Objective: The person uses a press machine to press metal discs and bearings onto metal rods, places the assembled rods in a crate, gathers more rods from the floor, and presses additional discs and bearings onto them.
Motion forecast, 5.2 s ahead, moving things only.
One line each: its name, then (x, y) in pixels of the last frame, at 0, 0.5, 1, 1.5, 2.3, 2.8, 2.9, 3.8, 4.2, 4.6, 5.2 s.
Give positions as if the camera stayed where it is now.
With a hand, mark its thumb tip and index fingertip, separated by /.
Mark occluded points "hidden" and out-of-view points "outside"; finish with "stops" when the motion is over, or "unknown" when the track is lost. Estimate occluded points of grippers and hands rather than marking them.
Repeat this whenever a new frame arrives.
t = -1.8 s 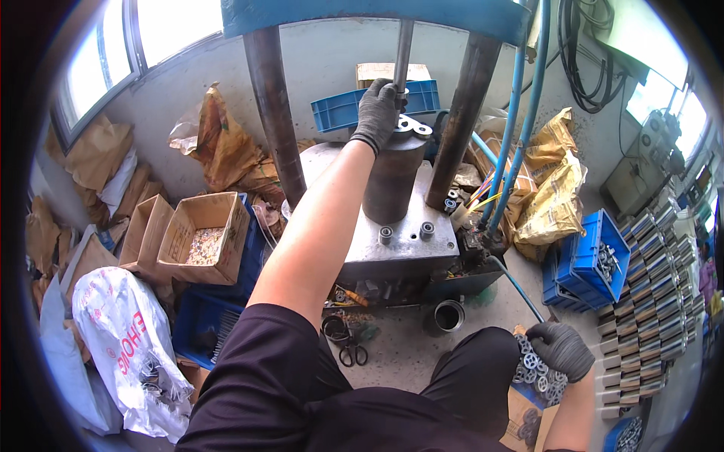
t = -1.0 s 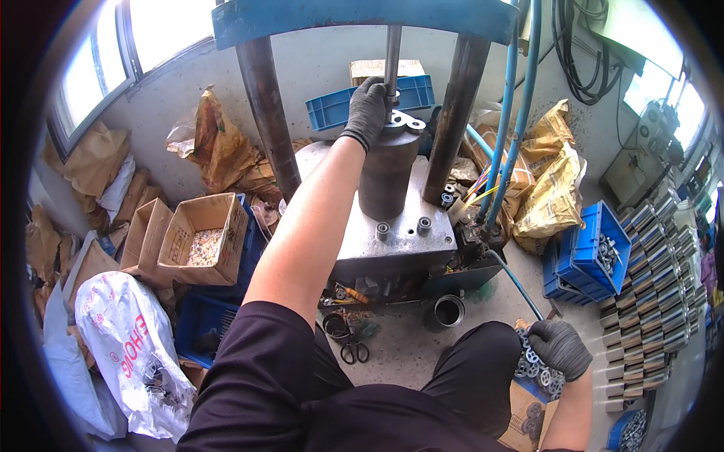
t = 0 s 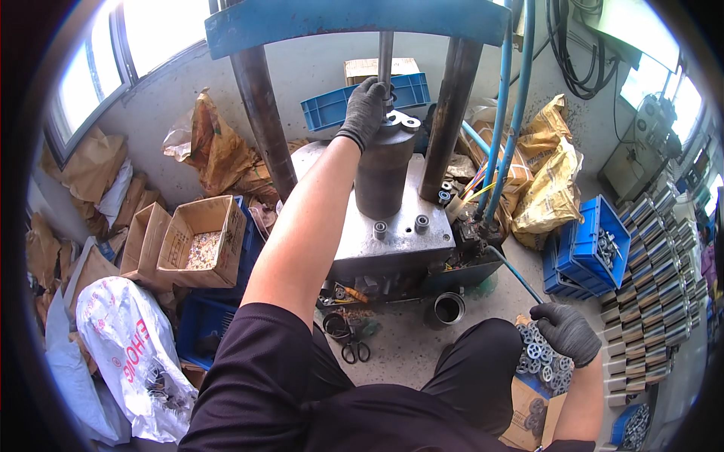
blue press lever with ball knob: (521, 279) (522, 279) (534, 267) (543, 216) (539, 217) (532, 234) (527, 247) (565, 286) stops
small steel bearing: (380, 227) (380, 227) (380, 227) (380, 227) (380, 227) (392, 242) (394, 245) (415, 273) (414, 267) (410, 259) (424, 131)
left hand: (385, 83)/(392, 87) (387, 80)/(392, 90) (387, 79)/(392, 89) (386, 80)/(391, 88) (374, 160)/(366, 145) (381, 229)/(381, 228) (381, 230)/(381, 229) (413, 260)/(416, 243) (365, 176)/(359, 160) (398, 102)/(386, 96) (394, 107)/(384, 98)
right hand: (540, 323)/(537, 314) (542, 321)/(537, 311) (570, 269)/(567, 260) (569, 151)/(569, 144) (565, 152)/(568, 150) (573, 184)/(575, 181) (571, 215)/(573, 210) (412, 282)/(411, 266) (414, 278)/(416, 263) (410, 269)/(414, 256) (423, 137)/(424, 130)

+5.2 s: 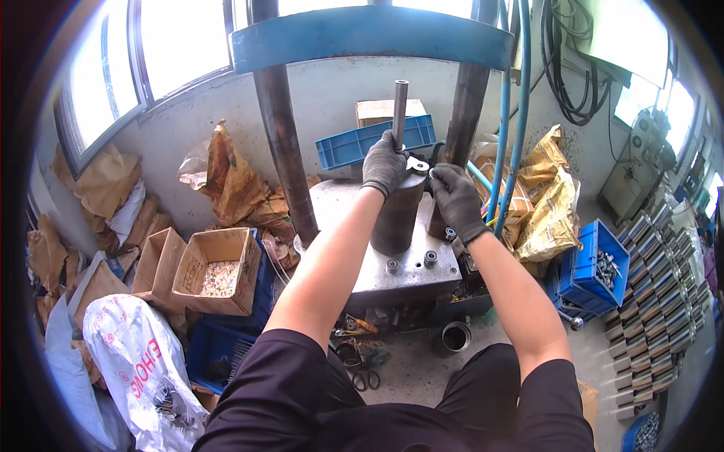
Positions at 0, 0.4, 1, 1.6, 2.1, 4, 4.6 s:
blue press lever with ball knob: (561, 314) (561, 314) (561, 314) (561, 314) (544, 299) (558, 272) (539, 285)
metal rod with fitted disc: (400, 157) (401, 155) (382, 147) (389, 145) (397, 136) (410, 130) (410, 128)
steel pressing tube: (399, 112) (400, 112) (322, 138) (335, 119) (357, 92) (416, 69) (409, 69)
small steel bearing: (432, 173) hidden hidden (410, 162) (410, 166) stops
left hand: (405, 151)/(396, 142) (405, 152)/(396, 144) (374, 134)/(346, 125) (387, 135)/(370, 131) (396, 126)/(385, 117) (416, 115)/(408, 106) (415, 111)/(407, 106)
right hand: (432, 180)/(433, 173) (417, 165)/(418, 158) (408, 168)/(412, 158) (408, 168)/(413, 155) (551, 301)/(550, 295) (558, 245)/(563, 233) (552, 315)/(545, 299)

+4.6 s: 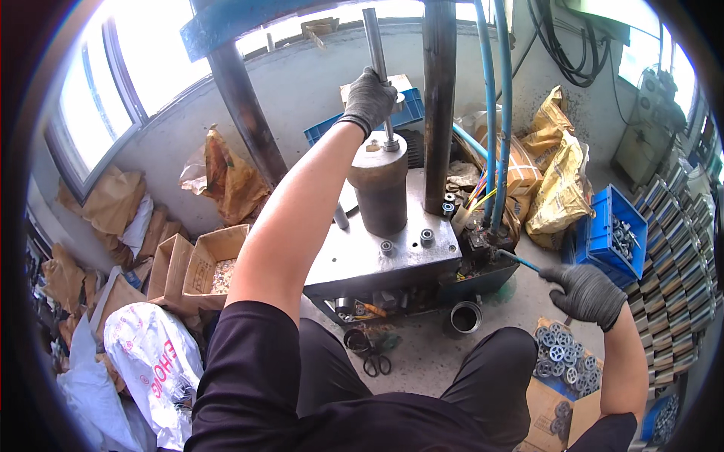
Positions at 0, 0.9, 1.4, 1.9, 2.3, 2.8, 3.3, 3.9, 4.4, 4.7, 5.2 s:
blue press lever with ball knob: (529, 264) (529, 292) (535, 268) (537, 231) (535, 268) (530, 277) (534, 286) stops
right hand: (558, 295)/(550, 277) (540, 348)/(542, 346) (560, 273)/(559, 258) (561, 171)/(561, 150) (562, 269)/(559, 244) (552, 315)/(544, 302) (546, 339)/(544, 334) (548, 326)/(544, 315) (544, 336)/(541, 325) stops

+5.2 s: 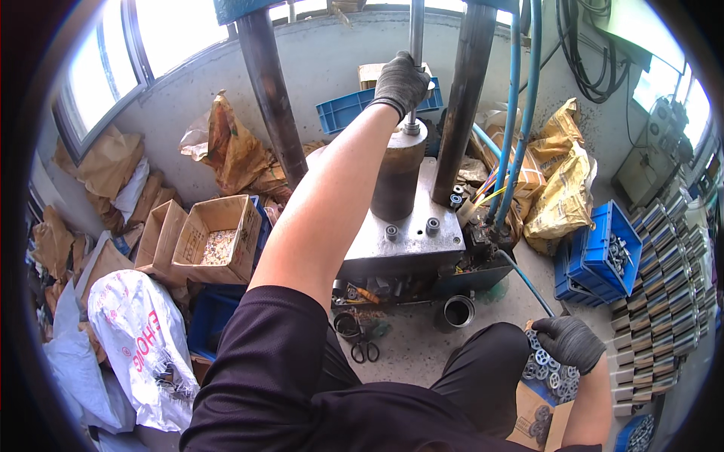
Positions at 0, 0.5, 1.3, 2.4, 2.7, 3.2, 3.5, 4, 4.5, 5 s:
blue press lever with ball knob: (533, 288) (531, 284) (530, 279) (545, 221) (545, 238) (547, 277) stops
metal rod with fitted disc: (415, 88) (415, 89) (415, 89) (421, 121) (417, 259) (398, 250) (390, 265) (410, 313) (490, 342) outside
steel pressing tube: (416, 32) (416, 32) (416, 33) (409, 99) (361, 202) (369, 218) stops
small steel bearing: (412, 129) (411, 128) (412, 128) (436, 249) (442, 294) (416, 278) (403, 297) (420, 348) (482, 382) hidden
left hand: (425, 79)/(411, 69) (426, 78)/(412, 71) (425, 78)/(411, 71) (429, 118)/(423, 107) (409, 236)/(409, 221) (384, 229)/(396, 231) (376, 235)/(397, 247) (410, 283)/(420, 293) (449, 310)/(456, 294) (454, 319)/(465, 307)
right hand: (543, 333)/(540, 323) (544, 331)/(540, 322) (551, 315)/(549, 304) (571, 155)/(573, 152) (580, 187)/(580, 182) (475, 327)/(470, 316) (443, 309)/(444, 300) (429, 295)/(412, 304) (514, 330)/(500, 331) outside

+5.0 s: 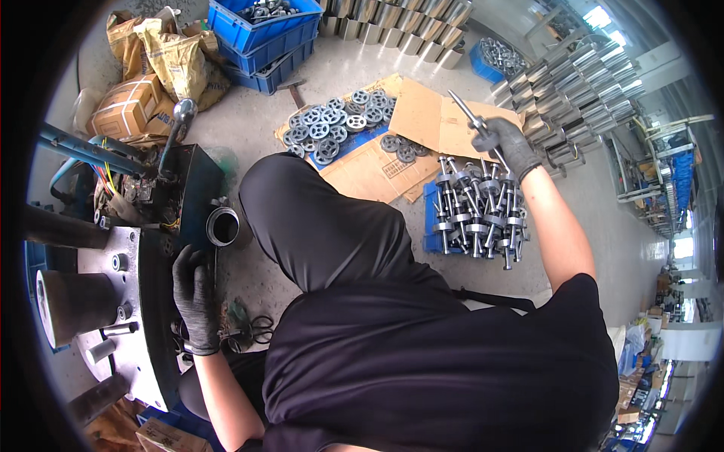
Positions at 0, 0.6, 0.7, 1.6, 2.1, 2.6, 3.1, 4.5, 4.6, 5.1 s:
metal rod with fitted disc: (484, 133) (451, 199) (443, 201) (447, 203) (445, 209) hidden hidden hidden hidden hidden
bare metal rod: hidden hidden hidden hidden hidden hidden (325, 429) (294, 417) (269, 428) (129, 420)
left hand: (200, 268)/(192, 248) (215, 275)/(206, 255) (218, 279)/(209, 258) (235, 293)/(226, 270) (235, 296)/(226, 272) (165, 338)/(148, 323) (307, 443)/(306, 440) (293, 422)/(291, 425) (270, 435)/(268, 438) (120, 427)/(119, 433)
right hand: (485, 128)/(472, 133) (448, 205)/(446, 193) (440, 210)/(444, 200) (443, 214)/(447, 205) (439, 215)/(447, 209) (390, 166)/(388, 158) (200, 158)/(193, 160) (174, 250)/(167, 245) (152, 263)/(144, 259) (132, 247)/(120, 239)

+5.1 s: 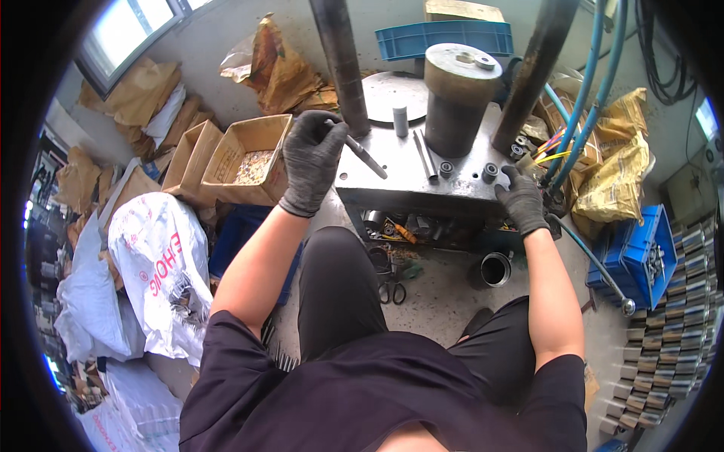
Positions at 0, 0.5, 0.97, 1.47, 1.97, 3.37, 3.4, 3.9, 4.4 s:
small steel bearing: (491, 171) (492, 168) (497, 166) (506, 164) (507, 166) hidden hidden hidden hidden
bare metal rod: (356, 149) (392, 135) (420, 131) (482, 180) (483, 186) hidden hidden hidden hidden
left hand: (345, 127)/(338, 122) (399, 139)/(387, 124) (426, 162)/(425, 153) (463, 202)/(464, 199) (464, 206)/(463, 197) (401, 139)/(393, 132) (400, 138)/(392, 132) (397, 138)/(388, 134) (395, 137)/(387, 136)
right hand: (500, 186)/(505, 171) (493, 178)/(496, 169) (492, 170)/(497, 164) (513, 168)/(508, 159) (516, 174)/(515, 157) (537, 366)/(539, 366) (536, 365)/(539, 365) (543, 357)/(546, 356) (541, 351)/(543, 348)

